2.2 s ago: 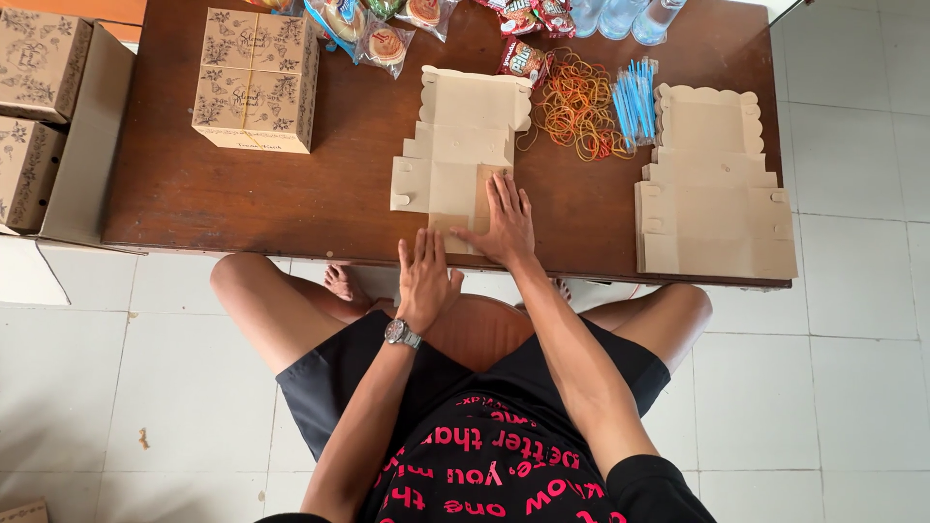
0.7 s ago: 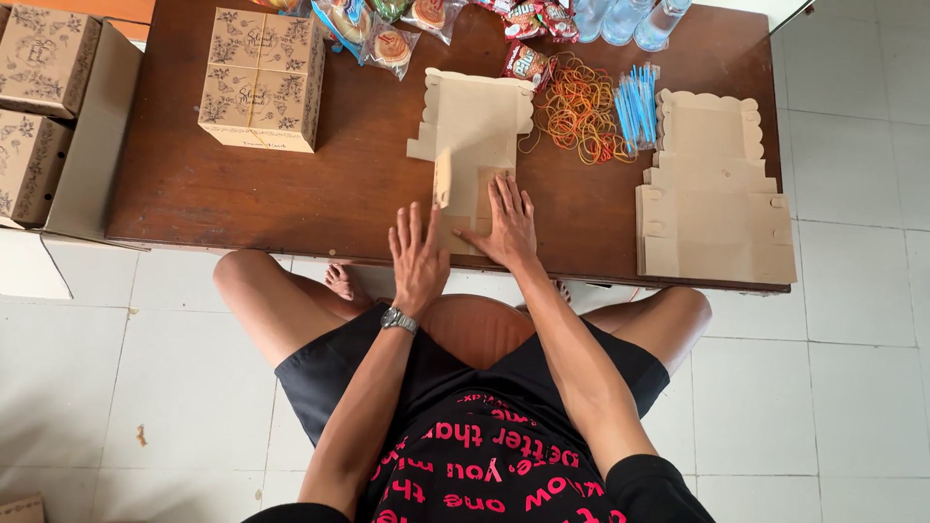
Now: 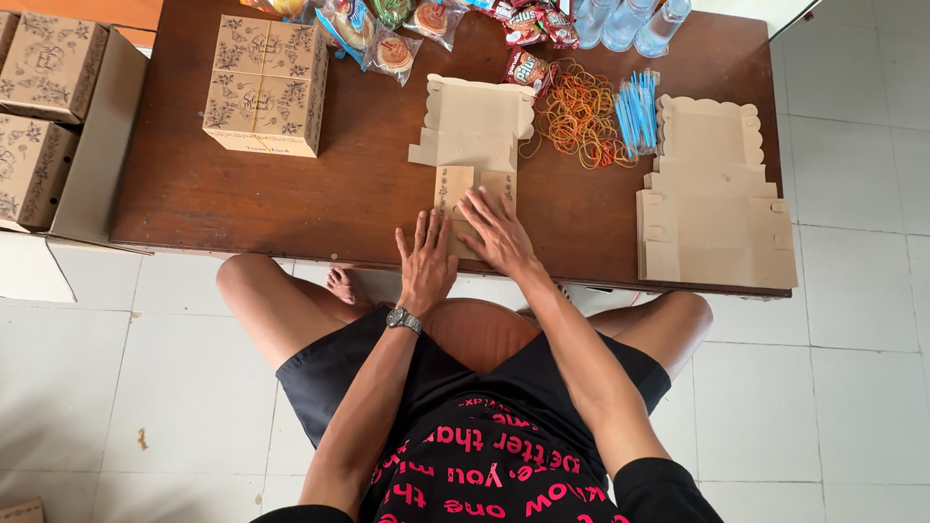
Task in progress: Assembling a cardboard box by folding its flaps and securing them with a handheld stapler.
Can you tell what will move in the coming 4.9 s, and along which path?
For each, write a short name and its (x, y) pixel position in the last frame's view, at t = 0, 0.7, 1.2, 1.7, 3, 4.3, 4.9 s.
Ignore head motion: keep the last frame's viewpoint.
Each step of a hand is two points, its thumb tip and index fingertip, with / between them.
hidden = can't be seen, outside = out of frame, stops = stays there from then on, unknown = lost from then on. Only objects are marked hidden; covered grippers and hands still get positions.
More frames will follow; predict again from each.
left hand: (451, 258)/(448, 218) (456, 202)/(448, 172) (460, 229)/(448, 199) (456, 245)/(447, 218) (447, 181)/(450, 162) (462, 154)/(450, 129) (458, 195)/(448, 173)
right hand: (456, 237)/(456, 201) (456, 235)/(459, 208) (461, 238)/(459, 205) (460, 212)/(460, 204) (448, 209)/(454, 169) (445, 202)/(452, 175) (451, 208)/(450, 171)

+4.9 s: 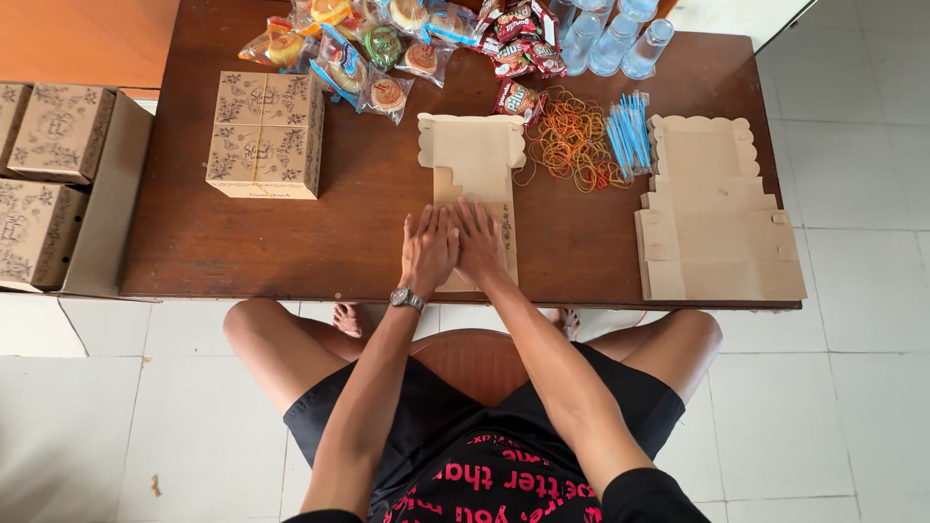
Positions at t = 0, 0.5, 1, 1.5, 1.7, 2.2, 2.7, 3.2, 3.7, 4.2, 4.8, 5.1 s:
brown cardboard box blank with scalloped lid: (474, 202) (474, 203) (476, 206) (480, 210) (479, 205) (476, 235) (481, 236) stops
left hand: (456, 230)/(446, 209) (444, 231)/(433, 204) (459, 218)/(457, 206) (459, 204)/(449, 193) (458, 202)/(447, 189) (439, 222)/(420, 202) (459, 224)/(422, 188) (456, 223)/(445, 184) (463, 225)/(458, 189) (465, 224)/(457, 189) (461, 219)/(455, 185) (464, 203)/(457, 174)
right hand: (451, 243)/(448, 206) (503, 212)/(508, 195) (498, 210)/(496, 200) (508, 196)/(508, 192) (515, 190)/(507, 184) (511, 229)/(512, 217) (489, 201)/(488, 198) (466, 194)/(461, 148) (454, 183)/(445, 148) (446, 179)/(443, 155) (452, 170)/(443, 155) (457, 163)/(448, 158)

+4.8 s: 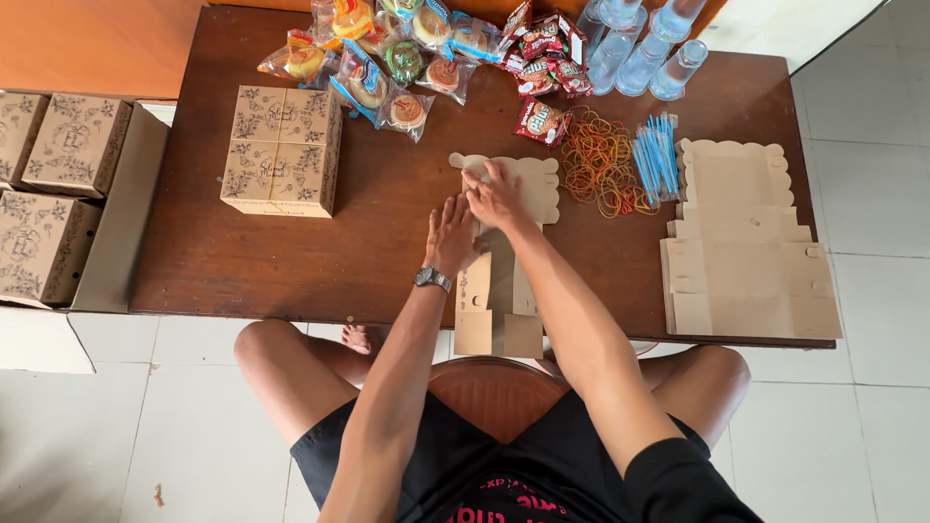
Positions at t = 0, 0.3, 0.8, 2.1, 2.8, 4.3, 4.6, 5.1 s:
left hand: (479, 241)/(474, 206) (482, 224)/(476, 193) (480, 214)/(474, 191) (469, 208)/(468, 180) (470, 214)/(467, 197) (506, 218)/(507, 188) (537, 204)/(547, 182) (531, 206)/(535, 172)
right hand: (472, 189)/(462, 173) (477, 183)/(467, 176) (478, 184)/(470, 178) (480, 197)/(472, 182) (483, 201)/(471, 178) (539, 217)/(538, 207) (540, 221)/(542, 204) (538, 220)/(541, 211)

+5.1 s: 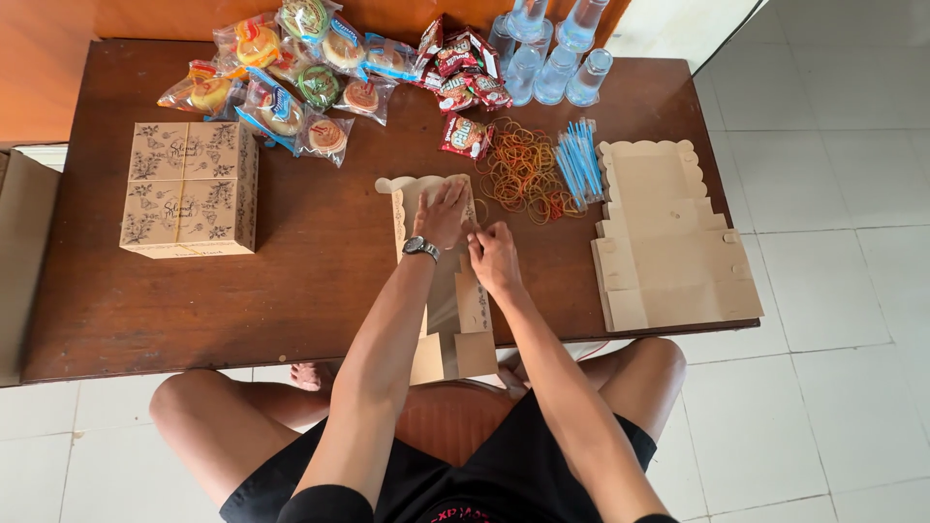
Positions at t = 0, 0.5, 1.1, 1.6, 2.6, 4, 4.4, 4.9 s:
left hand: (467, 222)/(467, 189) (467, 223)/(467, 189) (469, 221)/(468, 190) (468, 225)/(469, 189) (469, 226)/(472, 190) (400, 218)/(391, 186) (395, 222)/(392, 196) (390, 223)/(393, 199)
right hand: (471, 237)/(474, 228) (474, 244)/(475, 225) (472, 211)/(470, 189) (487, 205)/(493, 194) (476, 196)/(471, 191) (463, 215)/(458, 195) stops

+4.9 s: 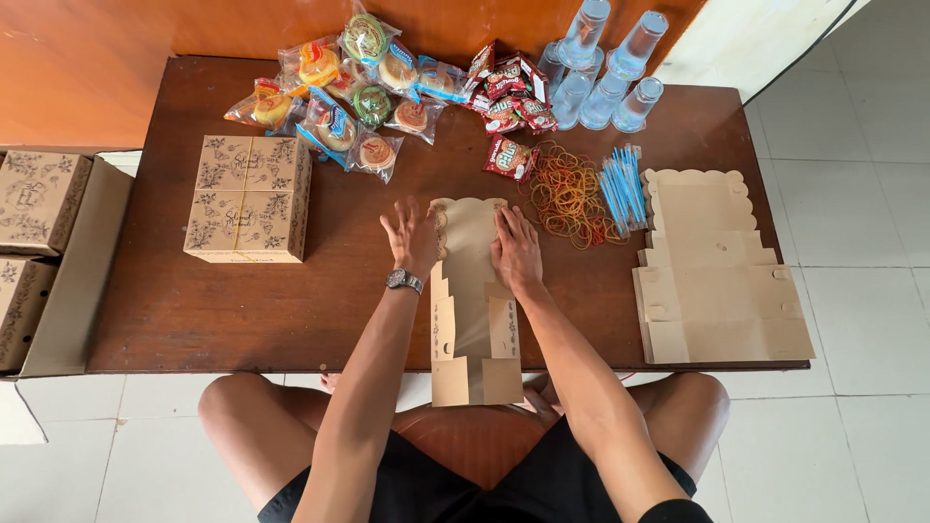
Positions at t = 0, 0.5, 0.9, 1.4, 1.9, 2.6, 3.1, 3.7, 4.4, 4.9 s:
brown cardboard box blank with scalloped lid: (475, 295) (473, 295) (472, 295) (474, 296) (469, 305) (476, 298) (482, 289) (484, 284) (479, 280) (482, 268)
left hand: (429, 237)/(433, 214) (429, 233)/(432, 207) (425, 228)/(433, 202) (423, 232)/(422, 229) (434, 315)/(414, 301) (431, 327)/(424, 313) (454, 347)/(446, 302) (462, 388)/(438, 317) (456, 347)/(426, 325) (445, 339)/(428, 322)
right hand: (500, 237)/(497, 214) (500, 238)/(497, 214) (500, 236)/(497, 212) (501, 234)/(497, 215) (494, 277)/(513, 260) (501, 317)/(514, 299) (521, 329)/(538, 296) (520, 343)/(522, 318) (514, 371)/(521, 318) (525, 331)/(545, 319)

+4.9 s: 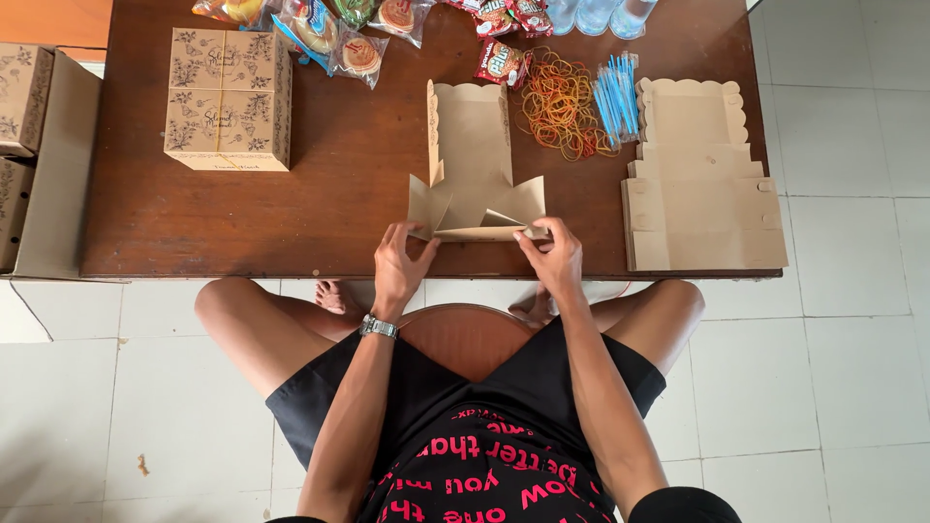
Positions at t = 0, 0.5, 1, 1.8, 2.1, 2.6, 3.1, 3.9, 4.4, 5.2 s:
left hand: (437, 241)/(420, 226) (436, 235)/(424, 210) (437, 235)/(427, 209) (430, 221)/(430, 217) (424, 215)/(428, 212) (428, 216)/(430, 215) (432, 206)/(429, 222) (426, 224)/(427, 212) (413, 221)/(414, 207) (428, 221)/(416, 209)
right hand: (515, 236)/(534, 225) (516, 233)/(530, 222) (508, 228)/(531, 212) (516, 224)/(526, 212) (516, 213)/(528, 208) (496, 176)/(509, 161) (436, 215)/(440, 218) (434, 214)/(435, 212) stops

